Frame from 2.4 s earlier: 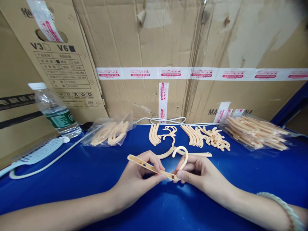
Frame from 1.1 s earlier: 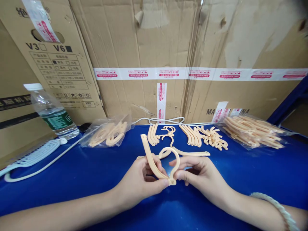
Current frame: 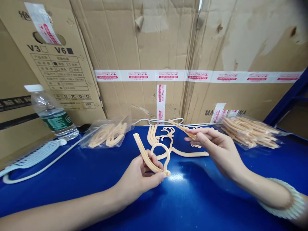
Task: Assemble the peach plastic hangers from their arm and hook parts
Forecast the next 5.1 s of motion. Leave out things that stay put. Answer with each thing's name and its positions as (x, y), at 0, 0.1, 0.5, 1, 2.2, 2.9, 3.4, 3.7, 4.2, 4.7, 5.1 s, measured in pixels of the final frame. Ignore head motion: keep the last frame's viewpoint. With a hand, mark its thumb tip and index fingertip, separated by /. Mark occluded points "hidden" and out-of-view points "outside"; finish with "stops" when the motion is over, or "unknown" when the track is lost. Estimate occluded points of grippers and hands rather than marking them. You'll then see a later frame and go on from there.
peach plastic hanger arm: (147, 160) (146, 160) (146, 160) (149, 164) (151, 163) (153, 157) (154, 165) (154, 164) (156, 163) stops
peach plastic hanger hook: (167, 151) (167, 151) (166, 153) (163, 166) hidden (179, 139) (175, 143) stops
peach plastic hanger arm: (183, 130) (175, 135) (186, 143) (183, 157) (181, 157) (195, 160) (190, 161) stops
left hand: (166, 176)/(155, 166) (167, 177)/(155, 166) (168, 179)/(156, 167) (168, 184)/(160, 173) (169, 183)/(159, 173) (149, 152)/(145, 151) (147, 164)/(143, 166) (146, 163)/(145, 164) (147, 163)/(157, 160) (148, 162)/(157, 161) (147, 160)/(157, 159)
right hand: (196, 134)/(191, 134) (192, 140)/(190, 138) (182, 161)/(180, 150) (174, 178)/(174, 169) (170, 187)/(176, 180) (207, 157)/(209, 160) (201, 162)/(204, 161) (203, 157)/(203, 156) (204, 160)/(203, 159) (206, 162)/(207, 160) (205, 160)/(206, 159)

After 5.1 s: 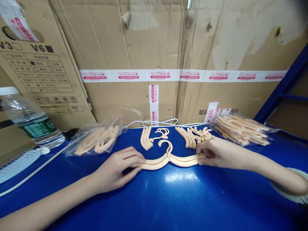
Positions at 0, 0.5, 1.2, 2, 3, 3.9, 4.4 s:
peach plastic hanger hook: (159, 130) (159, 130) (159, 130) (159, 130) (159, 130) (158, 129) (160, 119)
left hand: (139, 167)/(150, 165) (138, 166)/(149, 162) (138, 165)/(147, 161) (138, 164)/(147, 159) (138, 164)/(145, 161) (139, 140)/(149, 140) (142, 144)/(147, 146)
right hand: (199, 162)/(201, 160) (199, 161)/(199, 158) (198, 147)/(199, 149) (200, 137)/(202, 142) (197, 141)/(199, 146) (166, 137)/(160, 135) (164, 123)/(163, 124)

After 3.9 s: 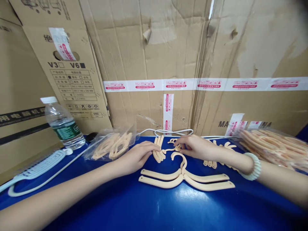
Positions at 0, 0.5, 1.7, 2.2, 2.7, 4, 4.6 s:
peach plastic hanger hook: (172, 141) (175, 130) (196, 149) (205, 154) (197, 158) (195, 167) (198, 170)
peach plastic hanger arm: (155, 146) (155, 146) (154, 150) (162, 152) (165, 164) (157, 195) (159, 190)
left hand: (152, 151)/(163, 152) (154, 155)/(160, 158) (148, 155)/(159, 159) (160, 157)/(169, 159) (174, 181)/(160, 163) (180, 197)/(169, 193) (182, 201)/(166, 195)
right hand: (181, 150)/(174, 147) (180, 135)/(178, 135) (208, 170)/(201, 166) (197, 176)/(217, 179) (188, 185)/(189, 177) (184, 190)/(184, 189) (184, 191)/(191, 191)

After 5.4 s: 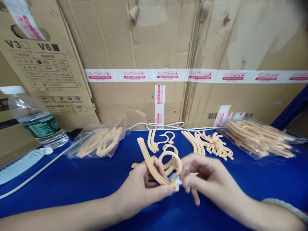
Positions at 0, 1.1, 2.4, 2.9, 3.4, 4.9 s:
peach plastic hanger hook: (178, 160) (168, 152) (166, 172) (173, 163) (173, 148) (176, 155)
peach plastic hanger arm: (152, 167) (144, 161) (149, 168) (149, 167) (140, 161) (156, 184)
peach plastic hanger arm: (192, 142) (178, 136) (191, 161) (188, 161) (201, 170) (199, 183)
left hand: (175, 190)/(162, 176) (173, 178)/(169, 174) (176, 191)/(168, 185) (175, 195)/(165, 187) (169, 179)/(154, 173) (139, 182)/(145, 185)
right hand: (179, 176)/(178, 172) (194, 140)/(187, 140) (178, 186)/(176, 181) (173, 198)/(181, 191) (194, 190)/(197, 175) (215, 178)/(210, 167)

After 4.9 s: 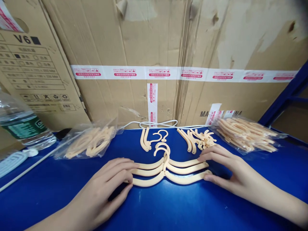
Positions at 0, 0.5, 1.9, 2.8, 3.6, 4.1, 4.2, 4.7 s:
peach plastic hanger arm: (146, 183) (148, 179) (140, 182) (135, 192) stops
peach plastic hanger arm: (188, 180) (188, 176) (184, 175) stops
left hand: (128, 182)/(135, 185) (128, 186)/(142, 180) (125, 184)/(136, 181) (124, 180)/(132, 182) (120, 180)/(128, 182) (120, 178)/(126, 181) (117, 173)/(128, 178) (135, 150)/(146, 149)
right hand: (204, 175)/(199, 164) (205, 170)/(206, 171) (202, 171)/(191, 161) (210, 161)/(203, 157) (213, 157)/(206, 154) (213, 159)/(206, 155) (209, 157)/(202, 156) (155, 140)/(154, 139)

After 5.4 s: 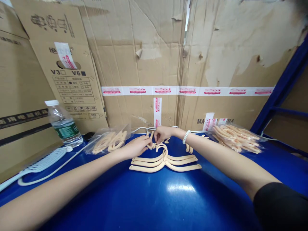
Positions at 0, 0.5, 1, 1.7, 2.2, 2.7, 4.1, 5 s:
peach plastic hanger arm: (148, 137) (147, 138) (155, 153) (152, 157) (144, 165) (142, 164) (142, 176) (141, 173)
peach plastic hanger hook: (158, 139) (158, 130) (174, 157) (173, 169) (168, 153) (174, 166) (172, 158) (171, 155)
left hand: (152, 150)/(154, 145) (152, 149)/(153, 146) (151, 161)/(158, 163) (160, 175)/(155, 155) (160, 177)/(153, 175) (159, 176)/(154, 175) (161, 182)/(156, 185) (160, 181)/(154, 184)
right hand: (153, 143)/(152, 141) (154, 128)/(155, 129) (176, 155)/(173, 157) (175, 164)/(171, 165) (168, 167)/(172, 154) (166, 174)/(168, 174) (164, 176)/(168, 179) (166, 171)/(168, 177)

